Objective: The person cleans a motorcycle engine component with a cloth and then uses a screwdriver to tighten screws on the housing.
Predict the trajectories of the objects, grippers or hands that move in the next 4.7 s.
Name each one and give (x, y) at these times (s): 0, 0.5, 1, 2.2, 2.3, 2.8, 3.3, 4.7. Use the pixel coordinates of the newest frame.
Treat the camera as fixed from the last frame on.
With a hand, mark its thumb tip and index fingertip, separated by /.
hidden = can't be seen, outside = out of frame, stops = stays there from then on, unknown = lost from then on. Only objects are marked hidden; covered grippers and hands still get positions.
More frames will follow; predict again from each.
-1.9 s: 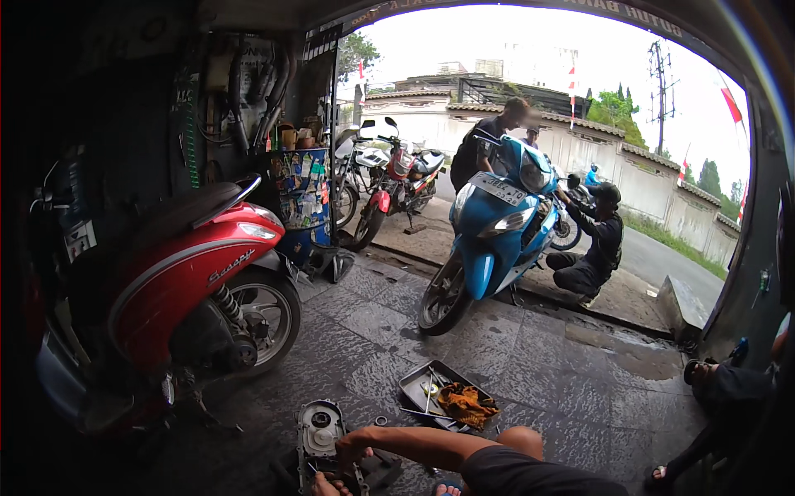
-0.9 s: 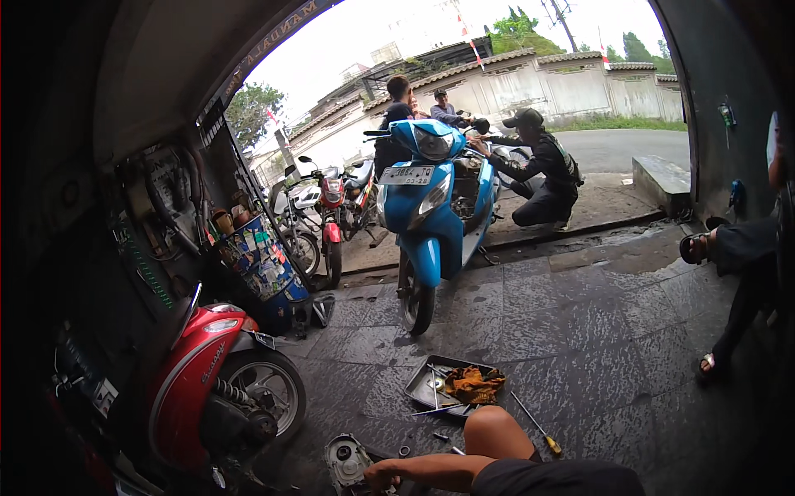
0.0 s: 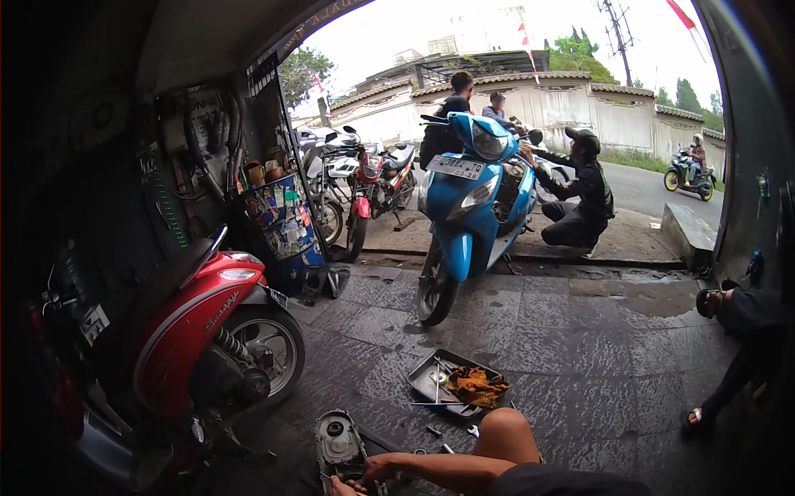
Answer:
yellow-handled screwdriver: (330, 482) (334, 483) (334, 484) (336, 484) (335, 486) (341, 485) (342, 491) (350, 493)
right hand: (367, 485)/(379, 487) (364, 479)/(376, 473) outside (353, 478)/(366, 470) (354, 481)/(367, 472) (354, 480)/(366, 469) (353, 479)/(352, 468) (374, 488)/(382, 492)

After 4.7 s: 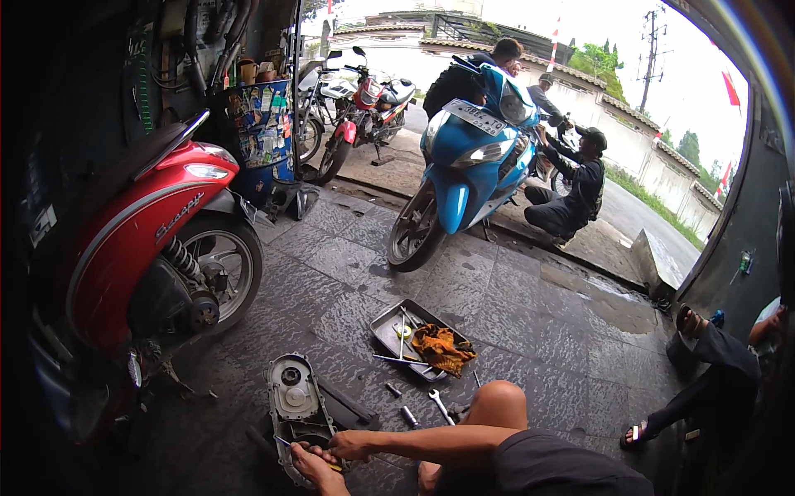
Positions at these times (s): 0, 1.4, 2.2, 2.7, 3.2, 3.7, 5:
right hand: (333, 451)/(340, 455) (327, 446)/(339, 442) (322, 443)/(336, 440) (314, 443)/(322, 428) (319, 442)/(327, 428) (346, 463)/(345, 464) (316, 441)/(324, 429)

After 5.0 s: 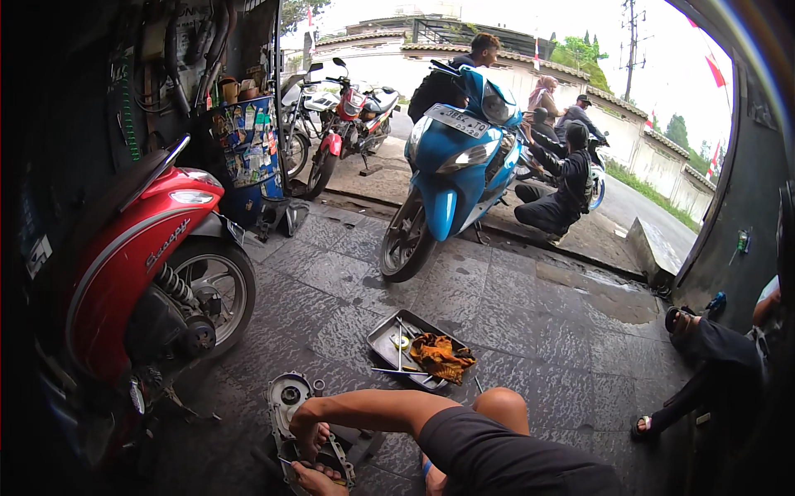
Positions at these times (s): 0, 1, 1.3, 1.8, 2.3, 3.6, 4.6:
right hand: (320, 459)/(327, 447) (325, 458)/(335, 447) (320, 459)/(326, 448) (311, 454)/(311, 443) (321, 448)/(319, 437) (315, 449)/(319, 440) (340, 454)/(351, 450)

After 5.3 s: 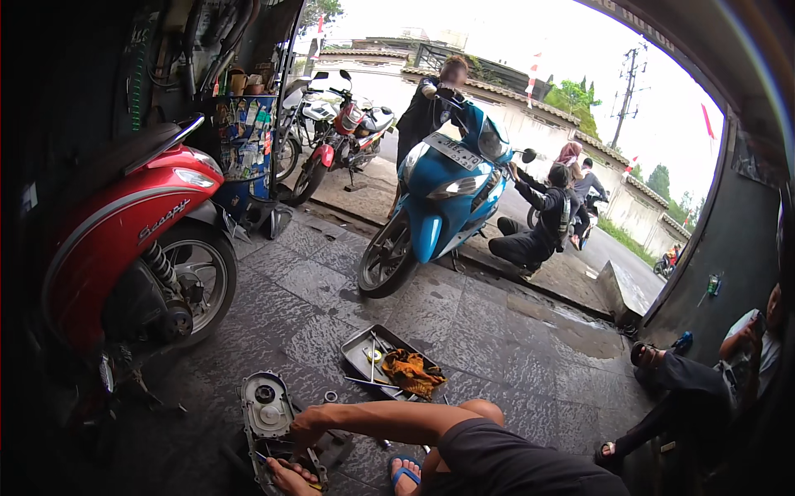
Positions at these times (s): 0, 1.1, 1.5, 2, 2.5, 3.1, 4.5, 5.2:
yellow-handled screwdriver: (286, 470) (291, 475) (288, 474) (285, 472) (292, 454) (292, 452) (293, 462) (303, 461)
left hand: (264, 458)/(291, 468) (263, 460)/(285, 464) (263, 458)/(282, 463) (268, 461)/(286, 466) (284, 452)/(310, 456) (286, 453)/(307, 453) (295, 458)/(308, 456) (293, 461)/(311, 462)
right hand: (296, 452)/(307, 444) (316, 474)/(326, 479) (294, 452)/(306, 441) (283, 447)/(282, 435) (304, 443)/(311, 433) (320, 453)/(341, 450) (289, 447)/(292, 434) (349, 476)/(349, 476)

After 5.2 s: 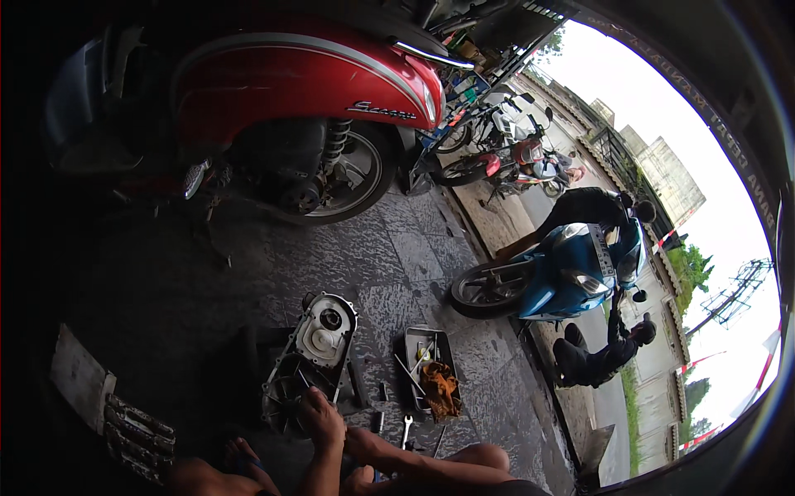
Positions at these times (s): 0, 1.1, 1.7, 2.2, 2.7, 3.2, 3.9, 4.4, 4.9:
yellow-handled screwdriver: (316, 398) (311, 401) (307, 398) (301, 399) (299, 397) (285, 378) hidden hidden hidden
left hand: (308, 391)/(321, 403) (306, 386)/(321, 399) (302, 381)/(312, 392) (293, 379)/(305, 393) (290, 375)/(302, 391) (287, 365)/(295, 388) (276, 363)/(281, 382) (268, 368)/(275, 383) (277, 369)/(286, 388)
right hand: (340, 437)/(337, 435) (337, 437)/(331, 444) (329, 379)/(330, 372) (332, 405)/(331, 402) (320, 416)/(319, 421) (305, 389)/(310, 385) (288, 405)/(290, 407) (262, 398)/(261, 406) (291, 398)/(297, 402)

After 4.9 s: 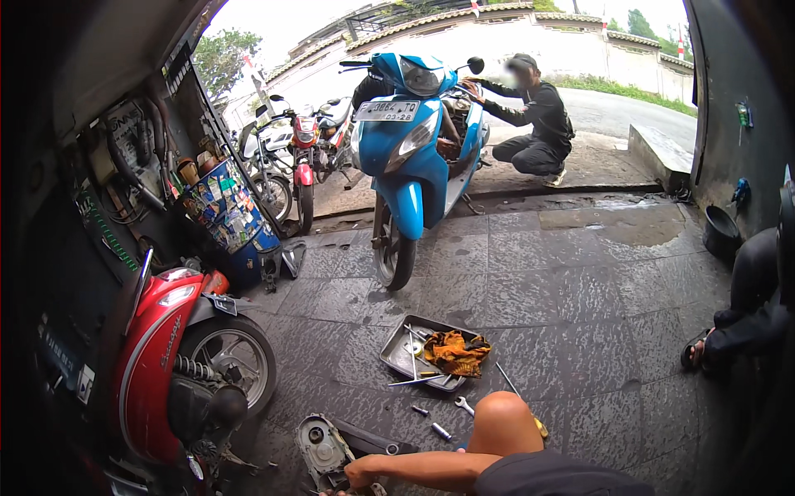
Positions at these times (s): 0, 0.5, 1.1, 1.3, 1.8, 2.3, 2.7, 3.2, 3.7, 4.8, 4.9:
yellow-handled screwdriver: hidden outside outside outside (323, 495) outside outside outside outside outside outside
left hand: (319, 492)/(336, 495) (320, 490)/(341, 494) outside/(342, 494) (329, 495)/(341, 495) (325, 494)/(341, 494) outside/(340, 495) outside/(340, 493) (326, 494)/(337, 495) (327, 492)/(343, 493) (335, 491)/(350, 489) (334, 491)/(349, 488)
right hand: (357, 493)/(368, 489) (355, 480)/(364, 477) (361, 478)/(368, 476) (364, 480)/(370, 475) (363, 483)/(369, 476) (351, 476)/(349, 465) (344, 468)/(343, 457) (338, 476)/(339, 466) (366, 482)/(371, 479) (360, 483)/(368, 476) (361, 483)/(367, 474)

